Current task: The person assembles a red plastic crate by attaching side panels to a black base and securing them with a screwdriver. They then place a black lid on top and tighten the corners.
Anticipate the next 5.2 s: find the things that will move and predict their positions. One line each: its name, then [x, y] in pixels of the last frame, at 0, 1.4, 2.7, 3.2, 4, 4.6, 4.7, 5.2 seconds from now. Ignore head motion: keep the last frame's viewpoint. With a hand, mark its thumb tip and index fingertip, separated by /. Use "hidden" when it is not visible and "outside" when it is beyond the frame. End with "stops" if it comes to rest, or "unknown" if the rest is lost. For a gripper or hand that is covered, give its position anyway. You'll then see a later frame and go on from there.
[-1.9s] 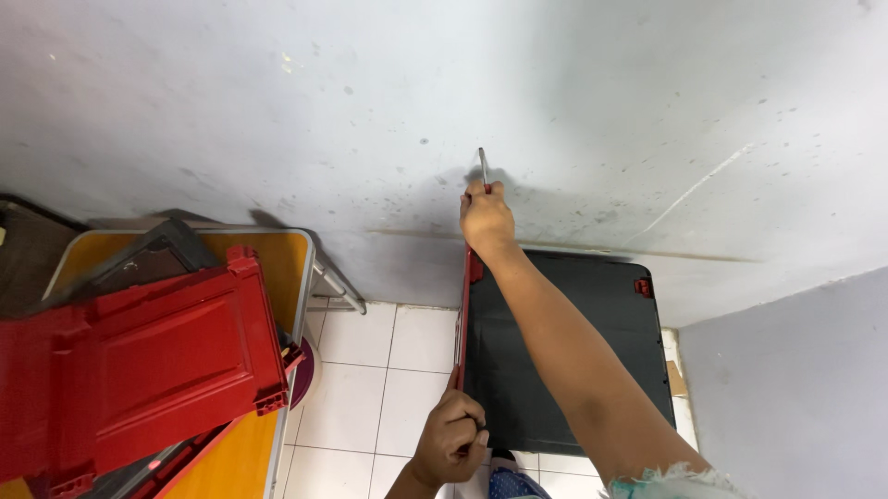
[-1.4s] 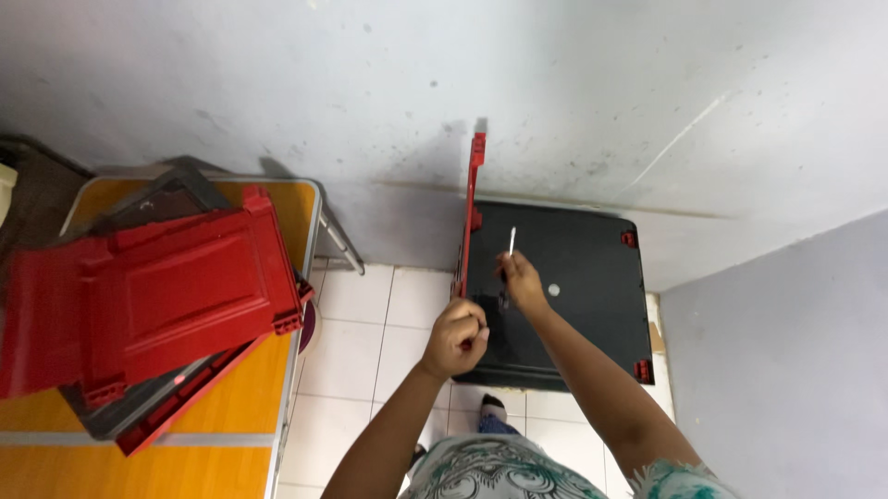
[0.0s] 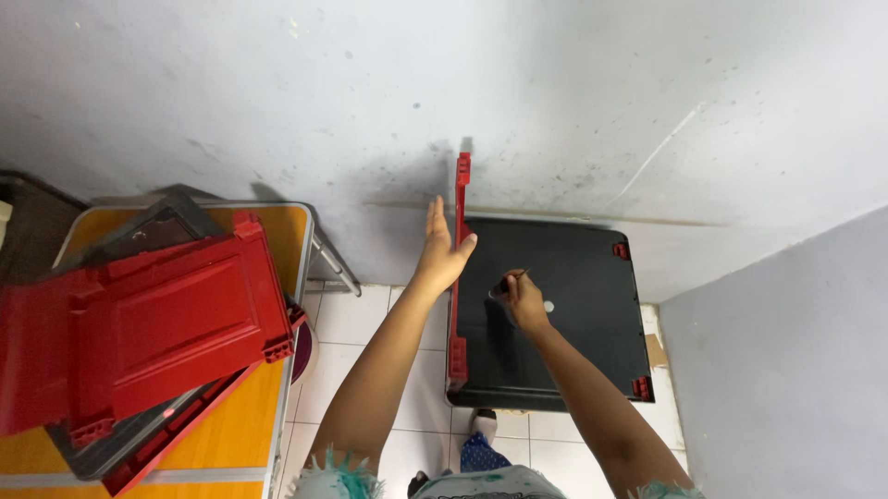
screwdriver with red and black handle: [505, 284] [492, 247] [403, 426] [292, 347] [300, 299] [331, 292] [333, 294] [374, 331]
red plastic side panel: [175, 324] [175, 324] [175, 324] [175, 324] [135, 282] [163, 290] [163, 280] [186, 293]
left hand: [474, 232]/[438, 193] [463, 231]/[451, 185] [359, 405]/[361, 375] [270, 340]/[274, 327] [230, 323]/[239, 317] [267, 323]/[275, 317] [270, 322]/[276, 317] [305, 341]/[306, 339]
right hand: [510, 274]/[506, 277] [505, 238]/[497, 239] [404, 413]/[402, 415] [278, 330]/[286, 317] [278, 295]/[288, 267] [320, 299]/[313, 272] [323, 300]/[319, 272] [359, 335]/[362, 295]

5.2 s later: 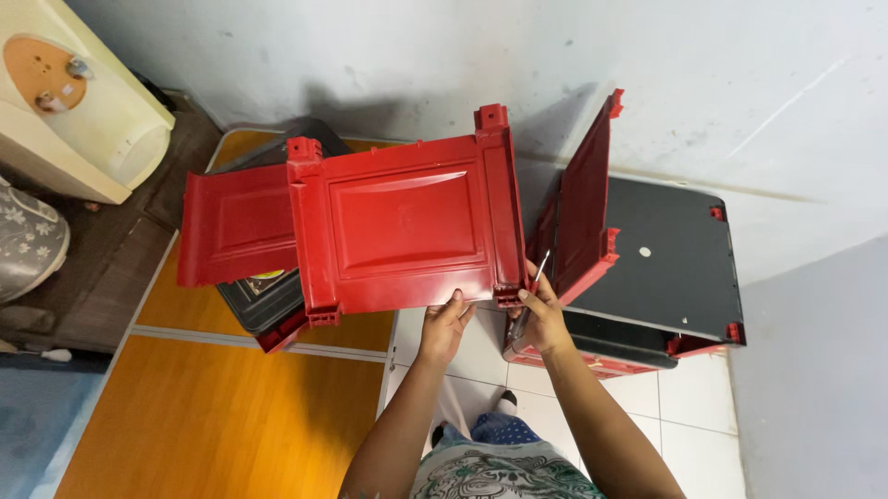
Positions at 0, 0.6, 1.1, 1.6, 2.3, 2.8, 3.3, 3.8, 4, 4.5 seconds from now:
screwdriver with red and black handle: [531, 291] [664, 402] [832, 496] outside outside outside outside outside outside outside
red plastic side panel: [407, 225] [555, 366] outside outside outside outside outside outside outside outside
left hand: [457, 295]/[459, 293] [569, 398]/[595, 392] outside/[722, 485] [838, 484]/[830, 471] [847, 304]/[843, 279] [796, 312]/[781, 296] [788, 324]/[772, 311] [800, 328]/[788, 316] [807, 327]/[796, 315] [858, 355]/[848, 336]
right hand: [520, 292]/[522, 259] [625, 415]/[634, 376] outside/[793, 484] outside outside outside outside [887, 312]/outside outside outside

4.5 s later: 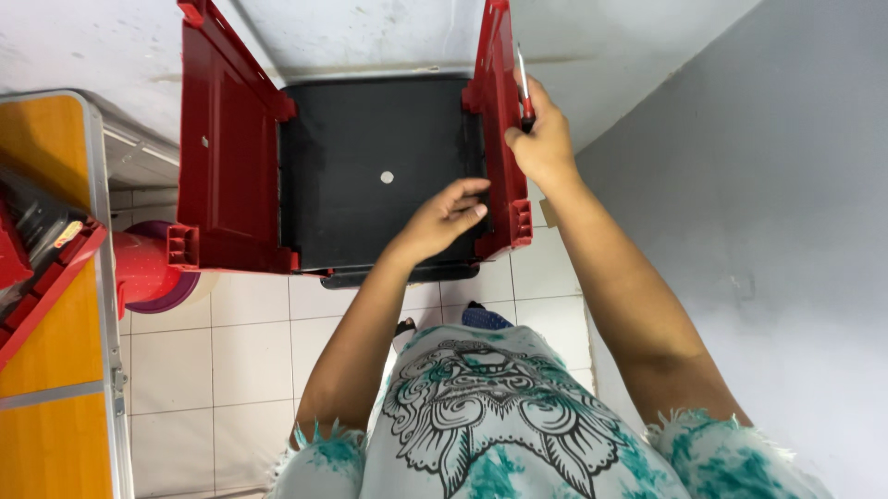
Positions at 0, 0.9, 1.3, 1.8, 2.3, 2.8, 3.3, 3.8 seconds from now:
screwdriver with red and black handle: [526, 100] [523, 125] [524, 127] [531, 156] [546, 197] [582, 194] [489, 215] [485, 218]
red plastic side panel: [499, 132] [489, 128] [493, 125] [499, 121] [498, 111] [506, 117] [501, 111] [502, 101]
left hand: [484, 209]/[486, 184] [515, 241]/[508, 229] [520, 249]/[510, 228] [526, 249]/[516, 215] [536, 254]/[511, 198] [542, 264]/[517, 217] [540, 256]/[526, 221] [533, 250]/[526, 243]
right hand: [515, 131]/[516, 69] [512, 155]/[511, 93] [512, 155]/[512, 93] [508, 157]/[519, 127] [516, 201]/[525, 162] [597, 185]/[571, 179] [473, 218]/[473, 208] [474, 228]/[478, 219]

